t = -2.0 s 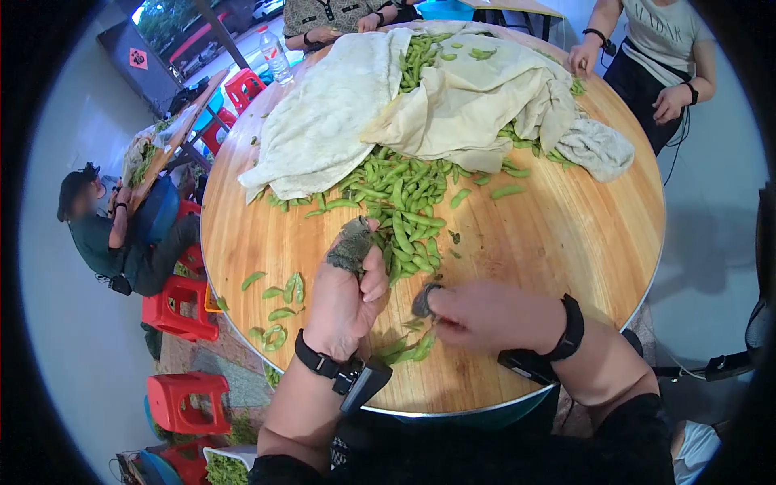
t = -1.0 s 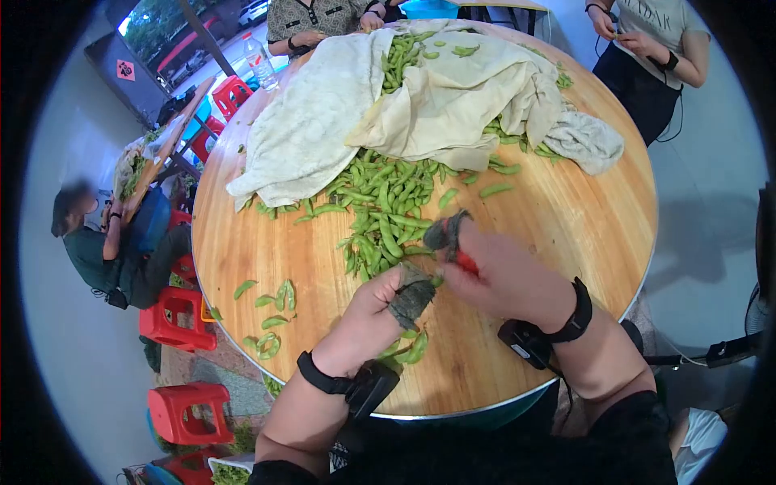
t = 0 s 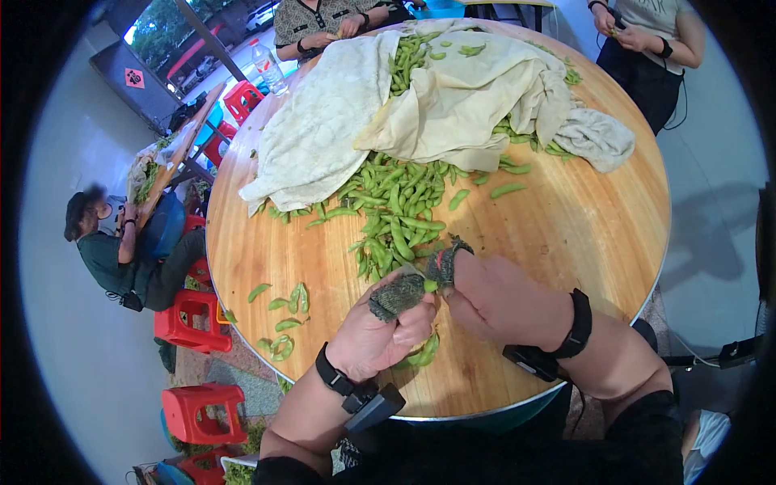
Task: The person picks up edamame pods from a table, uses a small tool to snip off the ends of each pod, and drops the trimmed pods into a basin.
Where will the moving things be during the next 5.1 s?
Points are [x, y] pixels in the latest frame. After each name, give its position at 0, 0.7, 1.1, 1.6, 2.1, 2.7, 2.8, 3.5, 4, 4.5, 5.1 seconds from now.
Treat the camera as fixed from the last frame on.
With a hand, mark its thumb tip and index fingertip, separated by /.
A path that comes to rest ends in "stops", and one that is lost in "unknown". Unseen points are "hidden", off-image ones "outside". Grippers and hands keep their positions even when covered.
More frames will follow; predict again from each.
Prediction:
small red-handled cutting tool: hidden hidden hidden hidden [495, 329] [465, 292] [460, 258] [463, 261] [459, 263] [455, 260] [457, 267]
green edamame pod: [429, 285] [436, 287] [441, 288] [430, 273] [432, 276] [414, 336] [414, 336] hidden hidden hidden hidden
green edamame pod: hidden hidden hidden hidden hidden [421, 255] [421, 255] [425, 262] [435, 275] [431, 266] [436, 272]
left hand: [409, 286]/[421, 280] [438, 311]/[447, 307] [431, 296]/[444, 312] [439, 304]/[441, 302] [440, 314]/[442, 307] [357, 246]/[375, 243] [358, 250]/[379, 246] [424, 283]/[432, 284] [435, 290]/[440, 285] [431, 287]/[440, 274] [430, 295]/[437, 294]
right hand: [449, 298]/[455, 273] [445, 305]/[452, 287] [449, 291]/[459, 276] [454, 285]/[467, 271] [443, 287]/[456, 305] [452, 322]/[458, 301] [446, 272]/[452, 251] [438, 272]/[424, 249] [453, 275]/[461, 266] [448, 274]/[456, 260] [452, 278]/[459, 259]

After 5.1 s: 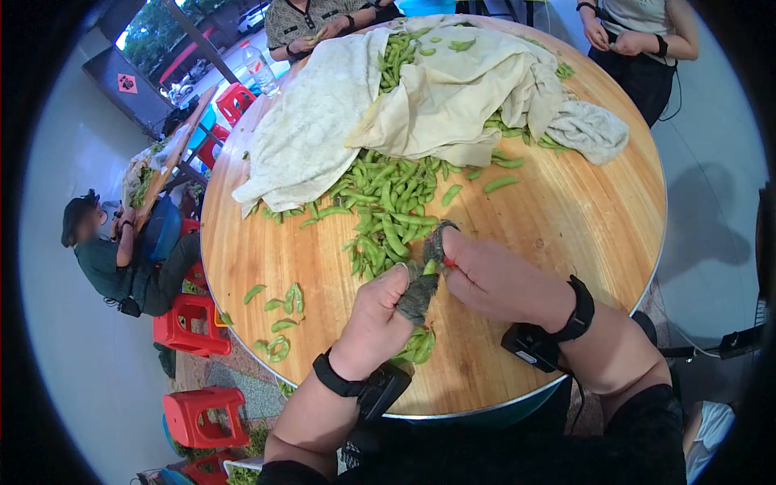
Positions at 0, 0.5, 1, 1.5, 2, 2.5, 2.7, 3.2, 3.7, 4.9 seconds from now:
small red-handled cutting tool: [450, 263] [466, 249] [465, 247] [465, 244] [465, 242] [481, 297] [490, 297] [459, 260] hidden [471, 234]
green edamame pod: [429, 268] [440, 262] [434, 287] [438, 313] stops
green edamame pod: hidden hidden hidden [412, 269] [435, 244] [429, 269] [431, 278] [433, 272] [460, 321] [460, 321]
left hand: [424, 291]/[430, 290] [424, 290]/[426, 284] [437, 298]/[445, 298] [338, 245]/[355, 246] [366, 249]/[382, 259] [415, 276]/[426, 277] [412, 282]/[431, 288] [428, 290]/[428, 285] [400, 264]/[407, 258] [377, 248]/[393, 237]
right hand: [446, 274]/[452, 254] [452, 267]/[452, 257] [440, 294]/[448, 277] [442, 293]/[444, 277] [439, 249]/[445, 241] [428, 252]/[429, 257] [429, 258]/[423, 260] [453, 270]/[453, 264] [453, 243]/[458, 227] [462, 239]/[465, 220]

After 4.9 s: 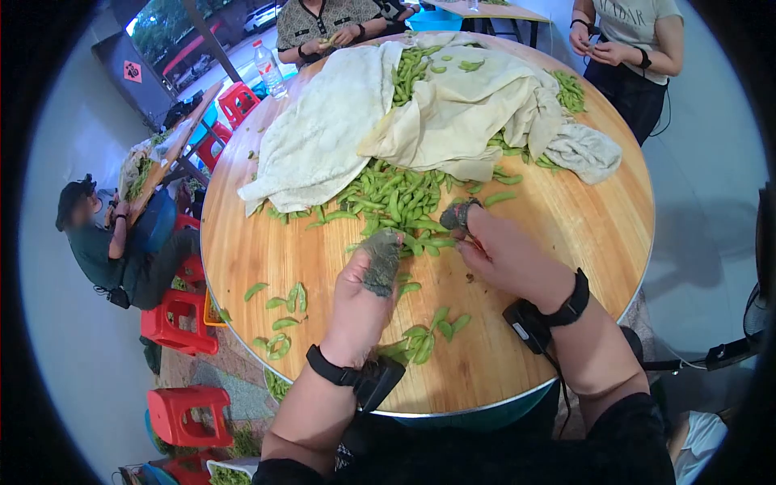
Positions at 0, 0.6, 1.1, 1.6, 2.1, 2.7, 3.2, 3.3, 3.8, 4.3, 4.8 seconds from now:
small red-handled cutting tool: [474, 242] [507, 303] [503, 316] [509, 323] [480, 298] [451, 274] hidden hidden hidden [470, 253] [466, 260]
green edamame pod: [441, 242] [430, 252] [437, 265] [439, 278] [436, 284] [433, 291] [433, 293] [429, 284] [433, 273] [438, 261] [441, 327]
left hand: [388, 250]/[403, 242] [424, 280]/[433, 282] [438, 297]/[442, 293] [433, 323]/[442, 310] [436, 304]/[437, 307] [426, 287]/[435, 296] [426, 291]/[435, 284] [427, 295]/[437, 285] [434, 293]/[439, 285] [412, 274]/[431, 282] [431, 434]/[438, 430]
right hand: [465, 247]/[469, 230] [464, 250]/[472, 248] [455, 266]/[456, 266] [465, 278]/[465, 289] [444, 300]/[453, 279] [444, 290]/[454, 272] [437, 303]/[450, 276] [441, 290]/[455, 268] [439, 312]/[448, 283] [456, 266]/[464, 248] [475, 261]/[481, 251]

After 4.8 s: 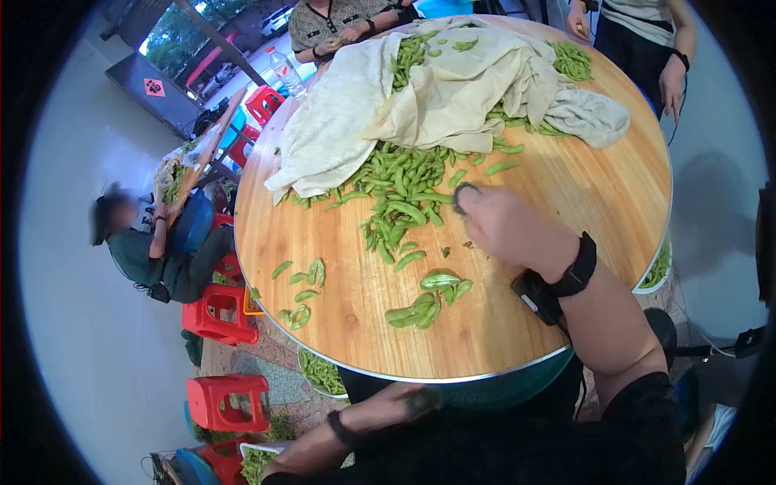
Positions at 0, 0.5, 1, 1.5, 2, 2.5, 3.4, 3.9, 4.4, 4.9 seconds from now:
small red-handled cutting tool: [453, 221] [450, 228] [447, 235] [470, 225] [444, 230] [439, 235] [471, 274] [475, 272] [475, 268] [493, 279]
green edamame pod: [410, 259] [410, 259] [416, 247] [449, 257] [420, 236] [426, 242] [426, 245] [423, 238] [431, 240] [425, 244]
left hand: [436, 403]/[444, 401] [459, 381]/[467, 362] [439, 441]/[462, 421] [444, 277]/[452, 272] [417, 252]/[418, 248] [419, 264]/[417, 255] [419, 265]/[424, 264] [415, 261]/[419, 260] [422, 265]/[426, 269] [427, 276]/[428, 278]
right hand: [467, 224]/[471, 215] [426, 257]/[429, 248] [447, 249]/[457, 229] [453, 246]/[450, 220] [442, 241]/[447, 234] [432, 239]/[437, 230] [429, 240]/[432, 253] [430, 238]/[437, 250] [435, 234]/[442, 252] [438, 259]/[450, 255]

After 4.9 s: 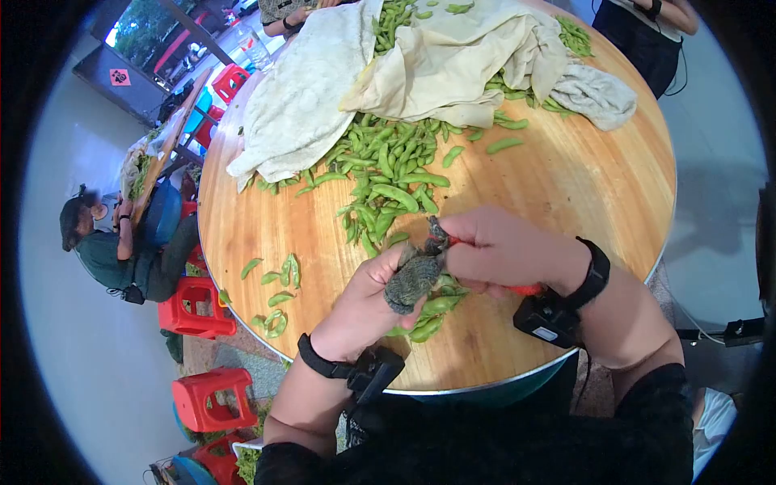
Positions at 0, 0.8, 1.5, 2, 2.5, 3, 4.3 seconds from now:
small red-handled cutting tool: [512, 285] [460, 239] [462, 224] [459, 241] [427, 284] hidden [414, 236]
left hand: [429, 281]/[430, 284] [393, 244]/[406, 236] [402, 238]/[415, 232] [430, 274]/[432, 268] [272, 222]/[292, 220] [286, 213]/[296, 205] [299, 216]/[309, 221]
right hand: [444, 262]/[457, 255] [431, 257]/[455, 241] [442, 239]/[455, 220] [436, 258]/[429, 231] [416, 286]/[426, 271] [396, 247]/[390, 230] [404, 237]/[409, 222]

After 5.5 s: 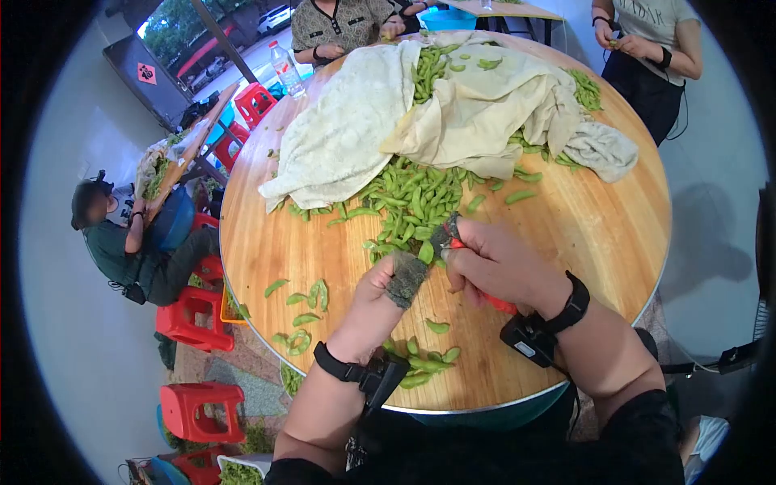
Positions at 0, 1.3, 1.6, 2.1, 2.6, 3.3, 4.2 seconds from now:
small red-handled cutting tool: [491, 296] [492, 318] [448, 264] [489, 317] [493, 311] [491, 314] [485, 308]
green edamame pod: [426, 252] [431, 263] [426, 268] [431, 269] [438, 275] [436, 274] [423, 269]
left hand: [417, 271]/[424, 263] [431, 289]/[430, 288] [410, 282]/[417, 283] [418, 284]/[426, 303] [436, 303]/[439, 280] [431, 287]/[433, 284] [402, 264]/[410, 247]
right hand: [456, 261]/[446, 257] [456, 271]/[432, 258] [447, 273]/[431, 266] [449, 275]/[445, 277] [456, 269]/[454, 283] [439, 260]/[452, 274] [447, 256]/[453, 260]

